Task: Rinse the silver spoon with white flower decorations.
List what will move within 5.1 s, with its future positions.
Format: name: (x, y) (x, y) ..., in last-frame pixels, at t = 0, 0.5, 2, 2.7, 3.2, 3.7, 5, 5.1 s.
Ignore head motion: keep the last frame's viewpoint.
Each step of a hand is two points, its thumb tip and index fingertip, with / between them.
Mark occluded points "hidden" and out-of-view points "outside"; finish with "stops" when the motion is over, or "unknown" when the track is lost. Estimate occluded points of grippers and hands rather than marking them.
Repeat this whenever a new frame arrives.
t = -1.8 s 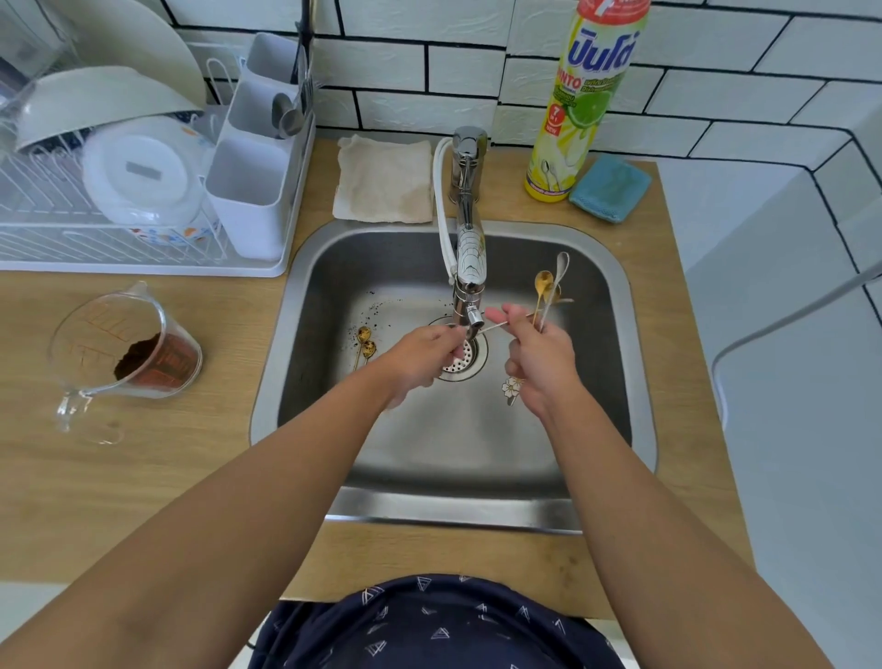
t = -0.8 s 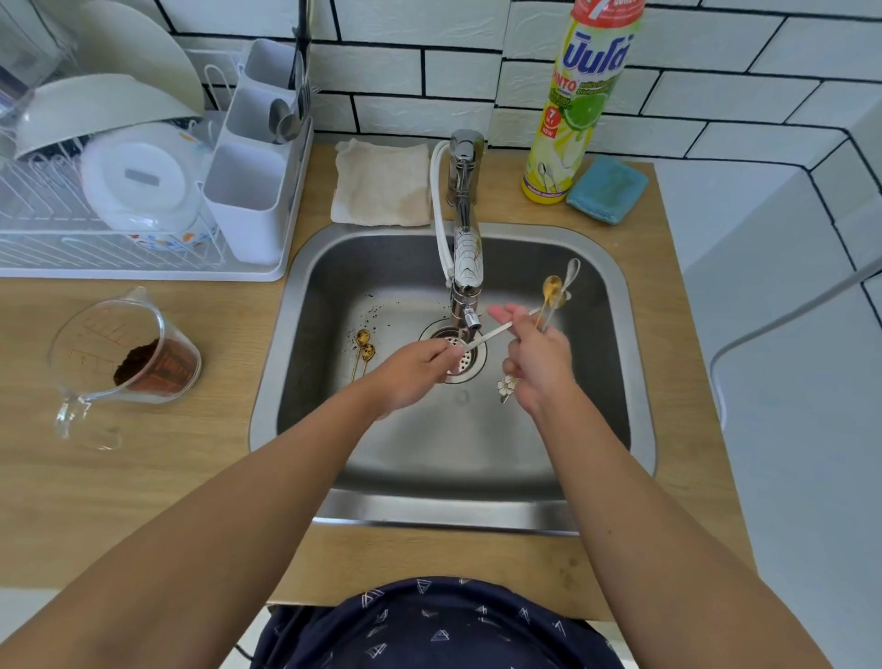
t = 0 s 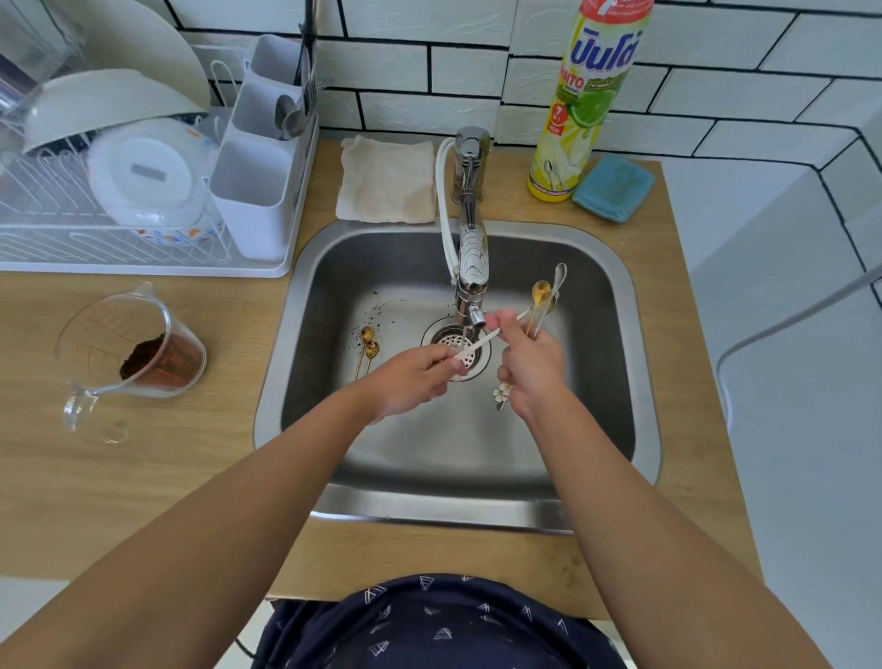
bunch of gold and silver spoons with flower ends: (532, 331) (489, 352) (496, 348) (492, 346) (483, 346) (463, 357) (557, 323) (571, 319)
long silver spoon: (495, 332) (451, 347) (433, 366) (435, 372) (433, 366) (425, 375) (519, 313) (532, 309)
left hand: (459, 361)/(461, 378) (426, 370)/(432, 388) (418, 374)/(399, 401) (422, 375)/(424, 403) (432, 371)/(422, 393) (426, 378)/(418, 401) (467, 323)/(480, 328) (480, 334)/(494, 329)
right hand: (505, 311)/(490, 324) (444, 346)/(444, 356) (473, 331)/(457, 345) (461, 330)/(460, 335) (457, 328)/(452, 333) (438, 348)/(437, 345) (526, 302)/(521, 306) (538, 298)/(536, 301)

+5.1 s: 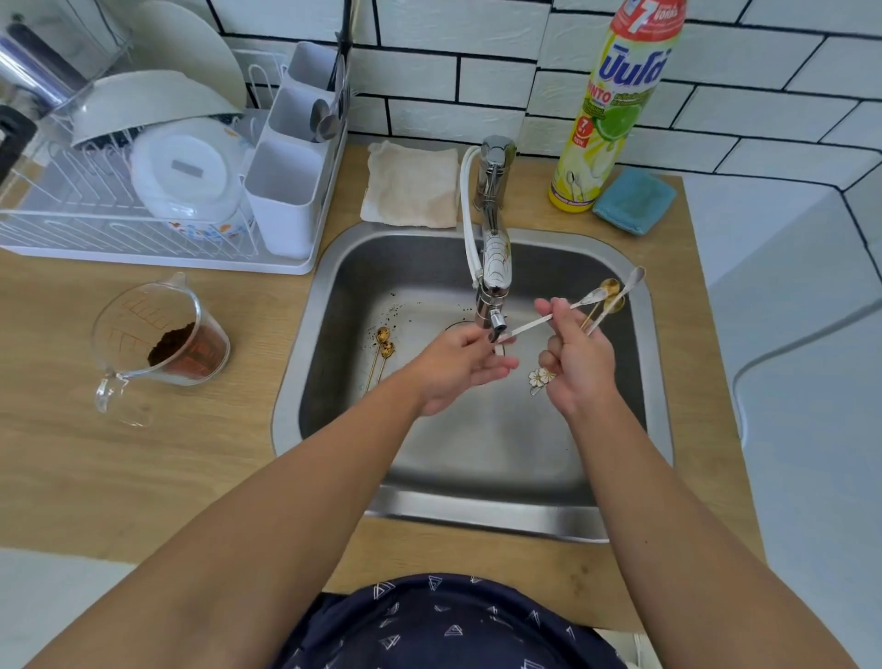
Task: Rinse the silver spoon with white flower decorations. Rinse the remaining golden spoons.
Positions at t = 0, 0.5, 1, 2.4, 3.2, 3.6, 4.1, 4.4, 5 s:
bunch of gold and silver spoons with flower ends: (587, 328) (543, 325) (542, 355) (496, 363) (499, 363) (504, 357) (509, 352) (499, 356) (506, 348)
long silver spoon: (549, 317) (534, 332) (542, 356) hidden hidden hidden hidden hidden hidden
golden spoon with white flower end: (380, 375) (380, 375) (379, 376) (456, 388) (460, 389) (461, 381) (457, 375) (455, 369) (453, 367)
left hand: (496, 340)/(511, 334) (495, 370)/(500, 393) (380, 374)/(376, 361) (460, 369)/(476, 376) (466, 371)/(475, 377) (466, 360)/(476, 384) (456, 369)/(462, 398) (452, 363)/(458, 391) (448, 363)/(455, 382)
right hand: (555, 306)/(553, 309) (538, 308)/(519, 337) (541, 331)/(527, 348) (459, 353)/(462, 351) (470, 346)/(464, 356) (470, 340)/(467, 350) (472, 341)/(470, 344) (460, 348)/(464, 347) (476, 333)/(467, 337)

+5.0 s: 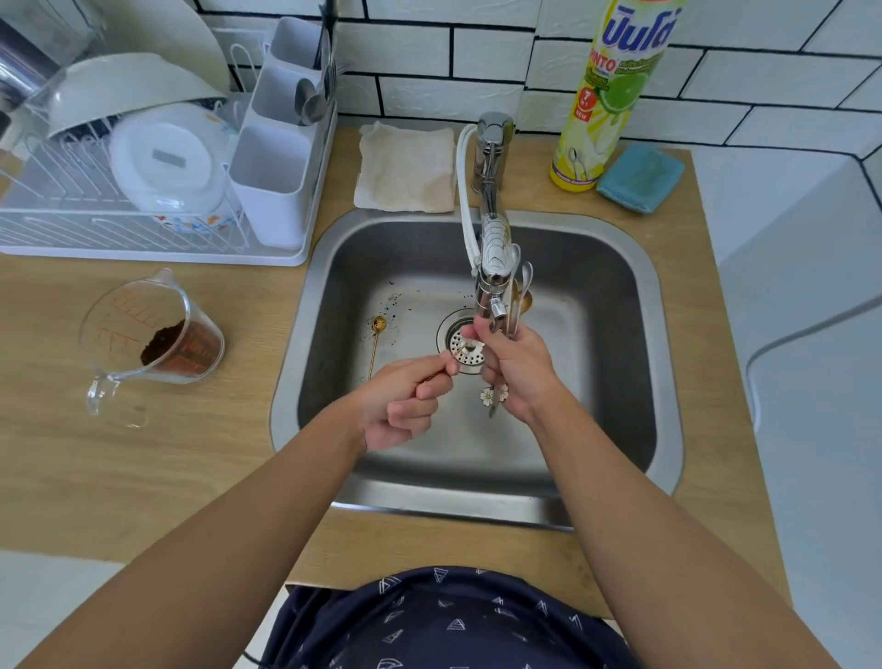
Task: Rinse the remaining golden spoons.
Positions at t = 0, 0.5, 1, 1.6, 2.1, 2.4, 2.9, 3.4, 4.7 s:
bunch of gold and silver spoons with flower ends: (509, 335) (513, 341) (513, 337) (519, 332) (570, 332) (573, 336) (556, 333) (541, 332) (561, 338)
golden spoon with white flower end: (452, 360) (455, 366) (458, 361) (459, 361) (523, 320) (526, 327) (516, 325) (494, 330) (510, 328)
left hand: (449, 353)/(456, 373) (448, 367)/(459, 389) (449, 364)/(458, 387) (448, 369)/(458, 386) (502, 323)/(500, 327) (490, 331)/(500, 335) (483, 338)/(492, 340) (482, 323)/(469, 366) (480, 331)/(489, 346)
right hand: (477, 321)/(468, 325) (473, 330)/(478, 324) (488, 318)/(482, 329) (496, 310)/(483, 325) (543, 304)/(533, 310) (545, 310)/(535, 316) (526, 309)/(522, 315) (503, 308)/(506, 321) (526, 307)/(520, 322)

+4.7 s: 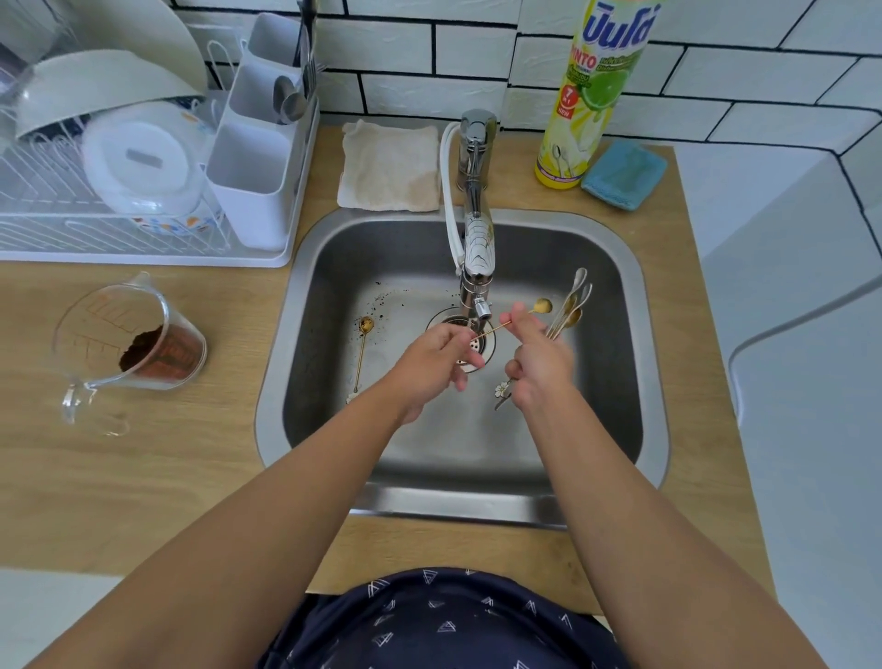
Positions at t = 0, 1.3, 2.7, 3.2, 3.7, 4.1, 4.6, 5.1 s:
bunch of gold and silver spoons with flower ends: (547, 337) (523, 333) (483, 347) (495, 351) (505, 341) (514, 340) (492, 348) (499, 346)
golden spoon with white flower end: (496, 327) (465, 343) (449, 348) (455, 352) (452, 352) (449, 359) (437, 377) (432, 371)
left hand: (467, 331)/(476, 346) (438, 356)/(444, 364) (454, 350)/(458, 361) (447, 356)/(455, 367) (446, 369)/(444, 365) (441, 371)/(442, 378) (433, 404)/(423, 407) (418, 390)/(422, 405)
right hand: (512, 306)/(506, 321) (483, 316)/(481, 326) (447, 331)/(439, 337) (454, 336)/(448, 344) (471, 326)/(459, 328) (470, 324)/(479, 319) (466, 333)/(455, 341) (465, 327)/(460, 325)

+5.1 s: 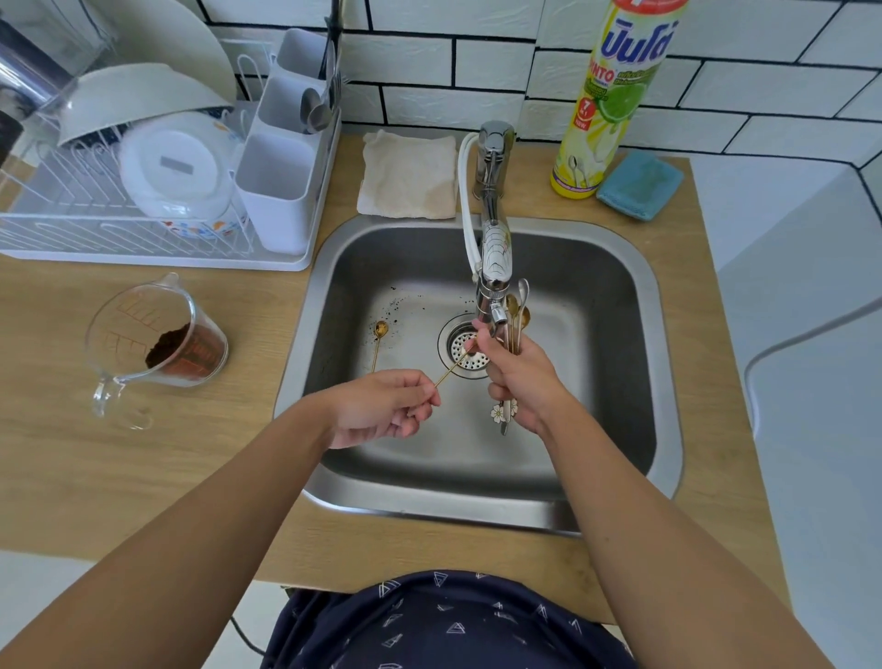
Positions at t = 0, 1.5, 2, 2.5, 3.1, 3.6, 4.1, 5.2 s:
bunch of gold and silver spoons with flower ends: (513, 352) (545, 335) (546, 338) (554, 344) (508, 356) stops
golden spoon with white flower end: (446, 375) (533, 333) (539, 329) (542, 345) hidden hidden hidden hidden
golden spoon with white flower end: (373, 364) (373, 364) (374, 362) (414, 383) (453, 383) (449, 374) (445, 377) (447, 384)
left hand: (432, 393)/(436, 407) (506, 344)/(504, 359) (378, 373)/(373, 360) (401, 390)/(399, 391) (454, 392)/(454, 398) (454, 370)/(455, 386) (449, 365)/(458, 381) (452, 375)/(454, 397)
right hand: (479, 332)/(474, 331) (524, 309)/(509, 319) (533, 316)/(526, 321) (536, 321)/(538, 327) (470, 340)/(475, 338) (476, 335)/(469, 337) (467, 334)/(465, 342) (485, 330)/(478, 343)

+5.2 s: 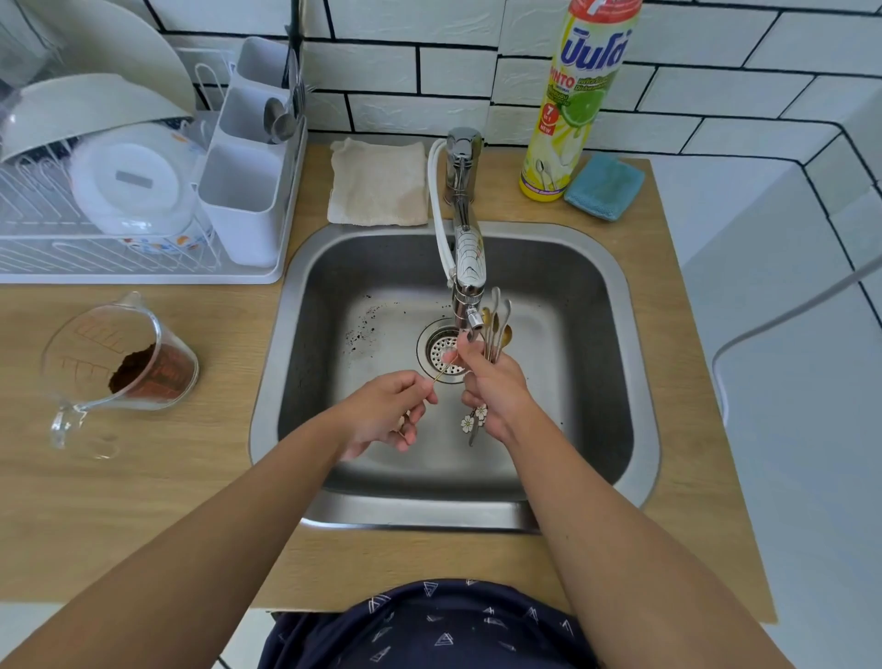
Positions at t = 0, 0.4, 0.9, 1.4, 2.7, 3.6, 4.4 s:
bunch of gold and silver spoons with flower ends: (488, 361) (484, 361) (492, 363) (539, 355) (531, 350) (532, 353) (499, 357)
golden spoon with white flower end: (427, 392) (431, 377) (441, 370) (502, 337) (490, 338) (489, 340) (459, 351)
left hand: (432, 382)/(435, 404) (430, 375)/(431, 396) (425, 365)/(426, 390) (479, 339)/(476, 356) (465, 338)/(477, 364) (467, 343)/(472, 367) (441, 370)/(447, 382)
right hand: (463, 335)/(456, 348) (455, 339)/(441, 351) (460, 338)/(457, 354) (510, 326)/(512, 338) (497, 321)/(491, 335) (500, 327)/(488, 335) (457, 342)/(452, 347)

